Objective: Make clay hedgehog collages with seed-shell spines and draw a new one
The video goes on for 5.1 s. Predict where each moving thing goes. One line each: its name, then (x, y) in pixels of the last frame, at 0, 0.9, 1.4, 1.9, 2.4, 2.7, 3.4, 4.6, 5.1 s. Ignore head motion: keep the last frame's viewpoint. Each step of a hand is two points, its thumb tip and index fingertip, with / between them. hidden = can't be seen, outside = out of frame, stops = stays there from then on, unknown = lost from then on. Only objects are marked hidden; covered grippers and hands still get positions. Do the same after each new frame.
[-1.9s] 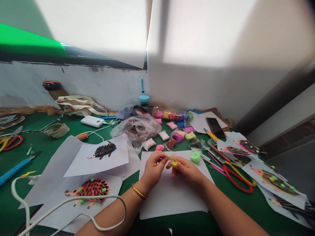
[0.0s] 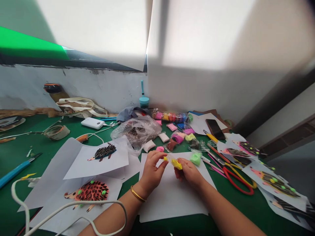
yellow clay in plastic wrapper: (176, 164) (176, 158) (177, 161) (187, 151) stops
green clay in plastic wrapper: (196, 158) (196, 158) (196, 158) (196, 158) (194, 154) (182, 163) (177, 164) hidden (184, 146)
left hand: (166, 161)/(167, 155) (166, 158)/(166, 154) (170, 161)/(167, 163) (166, 159)/(166, 155) (172, 165)/(173, 161) (175, 167)/(178, 159) (172, 167)/(172, 167) (171, 167)/(172, 162) (174, 173)/(175, 170)
right hand: (177, 158)/(176, 169) (173, 162)/(172, 162) (176, 163)/(170, 157) (191, 147)/(191, 142) (192, 159)/(197, 162) (182, 165)/(180, 161) (175, 169)/(171, 158) (179, 167)/(175, 163) (188, 149)/(184, 142)

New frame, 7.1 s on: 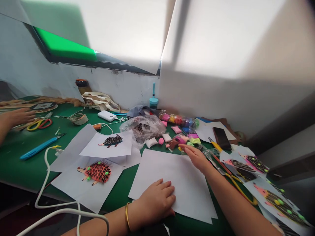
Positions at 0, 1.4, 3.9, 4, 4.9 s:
yellow clay in plastic wrapper: (182, 149) (192, 151) stops
small yellow clay ball: (167, 146) (159, 146) hidden hidden hidden
blank white paper sheet: (172, 181) (166, 177) (233, 184) (208, 184) (175, 156)
left hand: (174, 217)/(174, 200) (174, 208)/(170, 206) (174, 147)/(180, 146) (170, 148)/(175, 150) (159, 147)/(163, 145)
right hand: (184, 149)/(178, 146) (167, 148)/(159, 143) (199, 172)/(187, 167) unknown

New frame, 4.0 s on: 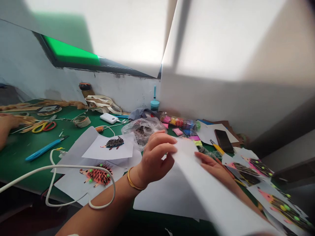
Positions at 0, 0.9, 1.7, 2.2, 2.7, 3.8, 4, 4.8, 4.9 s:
blank white paper sheet: (209, 187) (176, 159) (179, 139) (177, 144) (184, 164) (176, 164) stops
left hand: (171, 151)/(176, 152) (161, 150)/(164, 147) (158, 145)/(166, 144) (162, 148)/(161, 143) (164, 152)/(164, 151) (170, 157)/(169, 149) (170, 156)/(167, 149) stops

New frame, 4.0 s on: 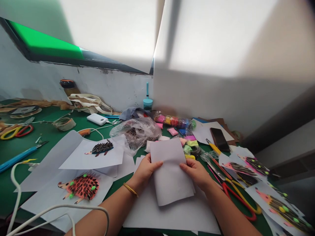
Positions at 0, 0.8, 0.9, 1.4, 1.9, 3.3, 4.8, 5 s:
left hand: (164, 162)/(161, 153) (163, 161)/(160, 153) (163, 161)/(161, 152) (161, 159)/(160, 153) (161, 159)/(161, 153) (161, 159)/(161, 153) (160, 156)/(159, 163) (161, 159)/(162, 157)

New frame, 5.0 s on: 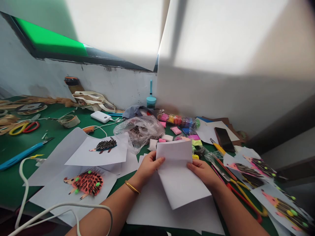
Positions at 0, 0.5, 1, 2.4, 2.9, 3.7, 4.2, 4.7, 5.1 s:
blank white paper sheet: (179, 171) (179, 174) (180, 176) (185, 158) (188, 155) (179, 164) stops
left hand: (165, 157)/(165, 156) (159, 152)/(159, 156) (157, 150)/(156, 156) (170, 162)/(168, 170) (171, 163)/(166, 171) (166, 157)/(166, 164) (167, 159)/(167, 166) (167, 161)/(169, 159) (167, 161)/(169, 160)
right hand: (187, 164)/(184, 167) (186, 166)/(184, 169) (186, 167)/(185, 171) (194, 157)/(189, 156) (196, 155)/(192, 155) (189, 160)/(185, 159) (191, 159)/(186, 158) (190, 161)/(185, 160) (192, 160)/(186, 161)

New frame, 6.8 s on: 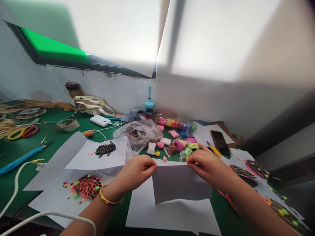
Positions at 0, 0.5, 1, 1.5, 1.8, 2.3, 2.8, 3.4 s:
blank white paper sheet: (181, 182) (181, 177) (182, 180) (179, 187) (180, 186) (181, 187) (190, 197) (173, 187)
left hand: (155, 166)/(157, 172) (165, 165)/(168, 157) (173, 167)/(176, 170) (173, 174)/(176, 177) (167, 169)/(170, 174) (170, 171)/(173, 177) (155, 158)/(157, 160) (163, 168)/(163, 172)
right hand: (191, 163)/(190, 168) (192, 164)/(190, 168) (194, 165)/(192, 170) (186, 172)/(184, 177) (201, 170)/(199, 176) (199, 178)/(191, 166) (206, 181)/(199, 183) (213, 177)/(207, 180)

